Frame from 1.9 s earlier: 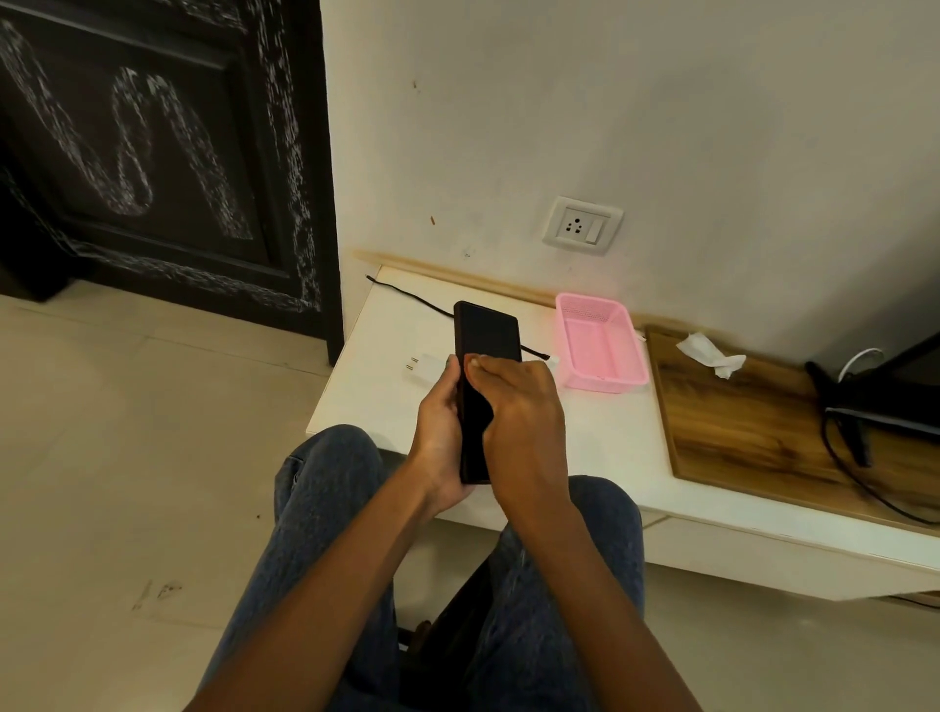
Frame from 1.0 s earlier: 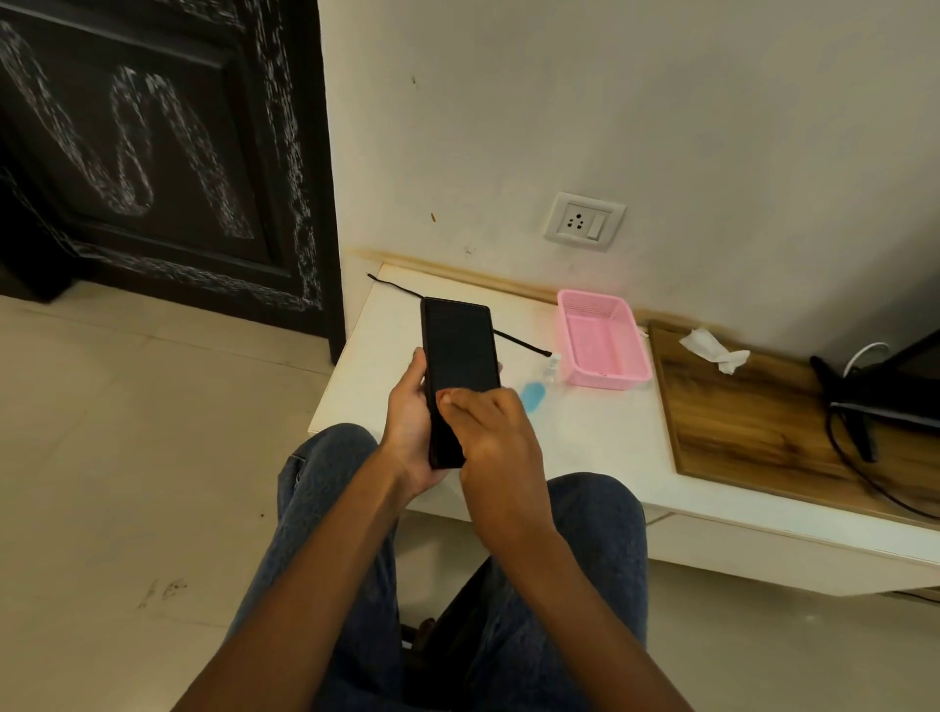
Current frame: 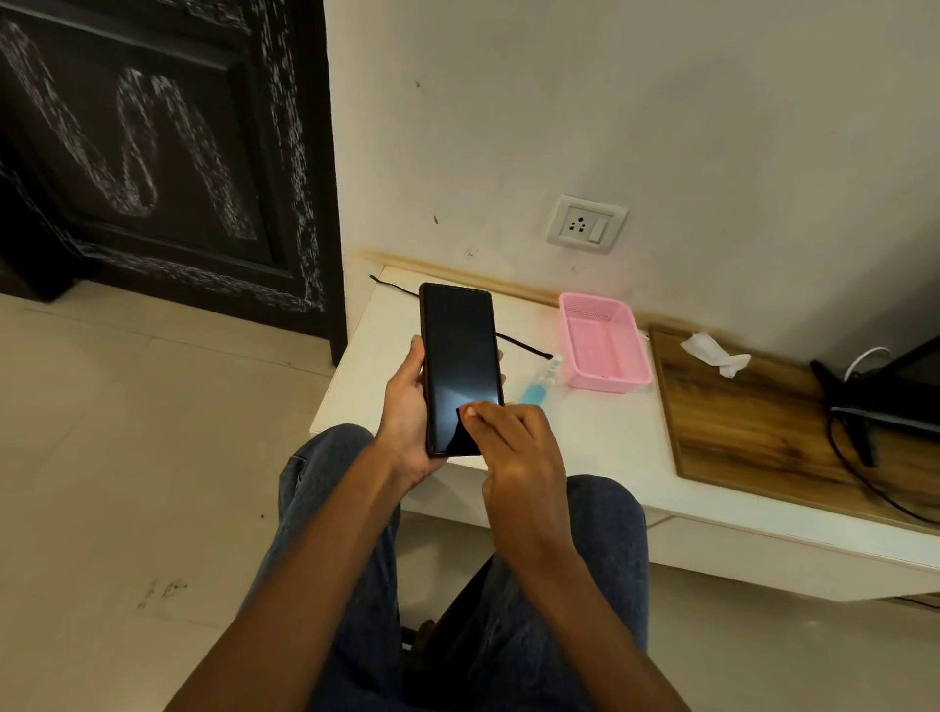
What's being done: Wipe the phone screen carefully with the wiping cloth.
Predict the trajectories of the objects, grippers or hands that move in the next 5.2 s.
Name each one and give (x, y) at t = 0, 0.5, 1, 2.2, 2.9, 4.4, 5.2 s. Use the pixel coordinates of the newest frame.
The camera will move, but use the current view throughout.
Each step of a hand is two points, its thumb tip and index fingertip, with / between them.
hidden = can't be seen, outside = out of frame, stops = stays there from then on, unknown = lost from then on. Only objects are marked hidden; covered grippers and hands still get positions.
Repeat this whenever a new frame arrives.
black smartphone: (463, 370) (470, 371) (482, 374) (482, 377) (481, 377) (456, 372) (471, 394)
orange wiping cloth: (468, 411) (487, 383) (514, 350) (507, 380) (501, 383) (468, 451) hidden
left hand: (417, 341)/(482, 352) (427, 337)/(486, 355) (443, 343)/(497, 360) (443, 341)/(503, 363) (441, 340)/(503, 361) (419, 341)/(477, 359) (448, 351)/(504, 368)
right hand: (482, 433)/(468, 408) (512, 426)/(491, 384) (527, 411)/(516, 355) (521, 428)/(513, 379) (522, 414)/(508, 378) (493, 478)/(469, 452) (482, 438)/(506, 402)

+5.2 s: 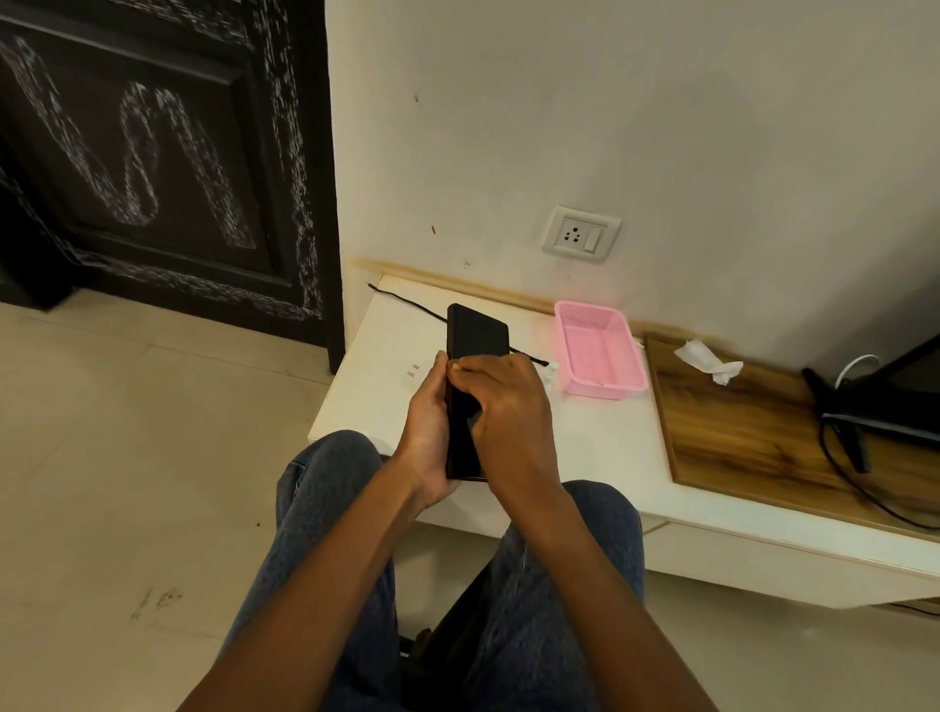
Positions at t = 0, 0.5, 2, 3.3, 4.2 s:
black smartphone: (468, 399) (477, 410) (478, 405) (496, 412) (496, 397)
orange wiping cloth: hidden hidden (548, 375) (563, 370) (531, 343)
left hand: (447, 357)/(501, 373) (459, 369)/(508, 384) (447, 367)/(497, 381) (471, 368)/(528, 392) (469, 353)/(523, 383)
right hand: (479, 444)/(503, 408) (492, 347)/(471, 318) (565, 332)/(530, 342) (544, 345)/(535, 325) (537, 376)/(531, 336)

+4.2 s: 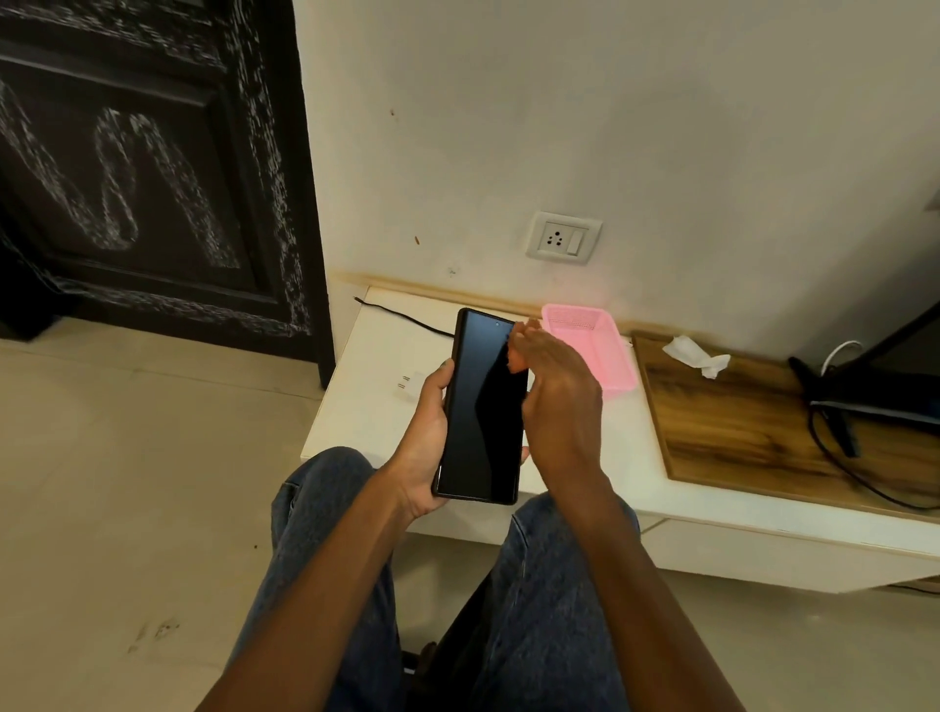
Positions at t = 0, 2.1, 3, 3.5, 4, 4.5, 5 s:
black smartphone: (485, 407) (464, 423) (467, 425) (467, 427) (457, 395) (451, 404) (442, 393)
orange wiping cloth: (517, 351) (458, 373) (461, 369) (465, 380) (447, 421) (441, 429) (433, 422)
left hand: (456, 364)/(511, 391) (455, 377)/(511, 389) (440, 375)/(493, 385) (442, 380)/(490, 392) (423, 377)/(478, 403) (418, 380)/(472, 409) (405, 369)/(462, 394)
right hand: (525, 383)/(517, 344) (561, 449)/(573, 397) (467, 380)/(466, 342) (474, 393)/(464, 361) (456, 464)/(456, 411) (427, 498)/(416, 461) (430, 462)/(410, 420)

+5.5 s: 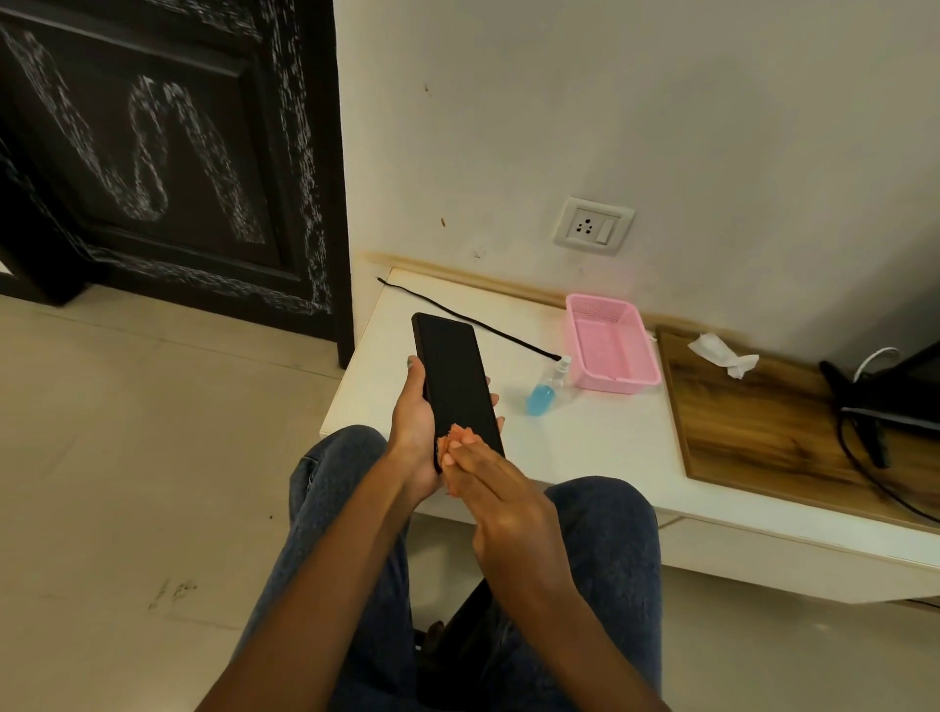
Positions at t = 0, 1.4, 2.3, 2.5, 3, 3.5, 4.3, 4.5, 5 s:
black smartphone: (457, 391) (461, 387) (482, 383) (491, 392) (487, 398) (473, 406) (495, 395) (480, 393) (482, 382)
orange wiping cloth: (454, 445) (495, 442) (507, 371) (515, 345) (501, 329) (475, 362) (504, 332) (493, 369) (489, 471)
left hand: (416, 360)/(479, 383) (414, 354)/(479, 365) (441, 349)/(494, 363) (452, 352)/(506, 367) (455, 353)/(514, 369) (461, 356)/(518, 381) (461, 356)/(516, 381) (451, 351)/(510, 382) (440, 350)/(507, 371)
right hand: (454, 490)/(448, 453) (501, 456)/(491, 438) (517, 399)/(507, 363) (524, 373)/(513, 336) (518, 363)/(501, 318) (492, 456)/(489, 405) (524, 363)/(499, 334) (504, 410)/(491, 379) (516, 491)/(475, 459)

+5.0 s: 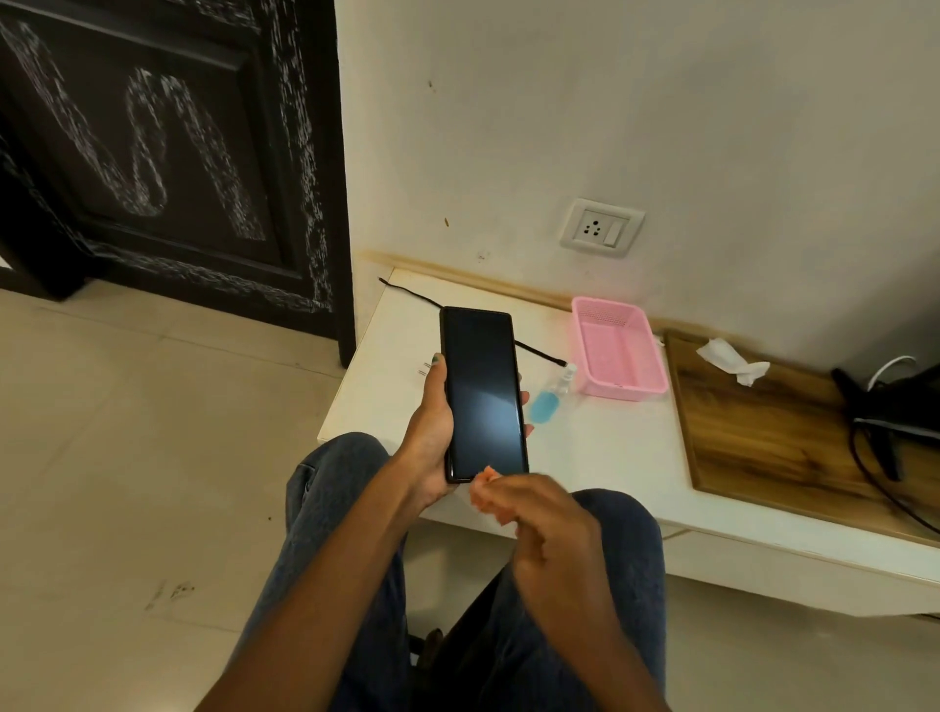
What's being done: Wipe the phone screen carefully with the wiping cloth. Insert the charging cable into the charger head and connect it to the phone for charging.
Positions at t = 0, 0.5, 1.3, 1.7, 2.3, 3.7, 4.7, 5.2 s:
black smartphone: (483, 393) (480, 396) (481, 421) stops
orange wiping cloth: (489, 492) (550, 499) (512, 495) (505, 489) (505, 483) (559, 447) stops
black charging cable: (519, 344) (519, 344) (519, 344) (519, 344) (519, 344) (519, 344) (519, 344) (467, 298)
left hand: (440, 360)/(509, 383) (449, 362)/(500, 381) (469, 383)/(487, 411) (461, 396)/(483, 414) (458, 380)/(465, 398) (448, 393)/(454, 352) (441, 367)/(414, 350) (442, 368)/(417, 352)
right hand: (517, 514)/(474, 481) (536, 429)/(521, 440) (503, 455)/(501, 458) (503, 457)/(497, 457) (507, 453)/(503, 451) (583, 424)/(583, 407) (416, 286)/(414, 282) (413, 298)/(413, 298)

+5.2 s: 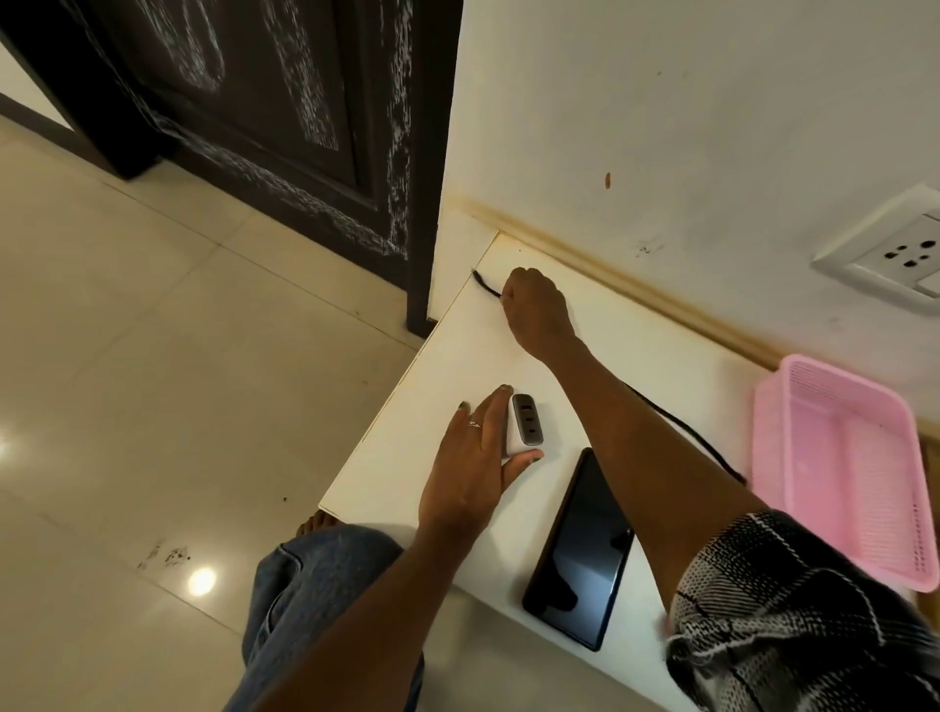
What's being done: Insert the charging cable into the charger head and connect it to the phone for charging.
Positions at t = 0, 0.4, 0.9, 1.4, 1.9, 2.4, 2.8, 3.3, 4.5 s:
white charger head: (523, 423) (520, 422) (496, 479) (485, 639) outside outside outside outside outside
black charging cable: (643, 398) (650, 413) outside hidden hidden hidden hidden outside outside
left hand: (536, 441)/(502, 388) (540, 441)/(502, 392) (534, 504)/(488, 421) outside/(459, 516) outside/(534, 623) outside/(585, 703) outside outside/(634, 679) outside
right hand: (516, 293)/(516, 290) (606, 256)/(598, 243) outside unknown

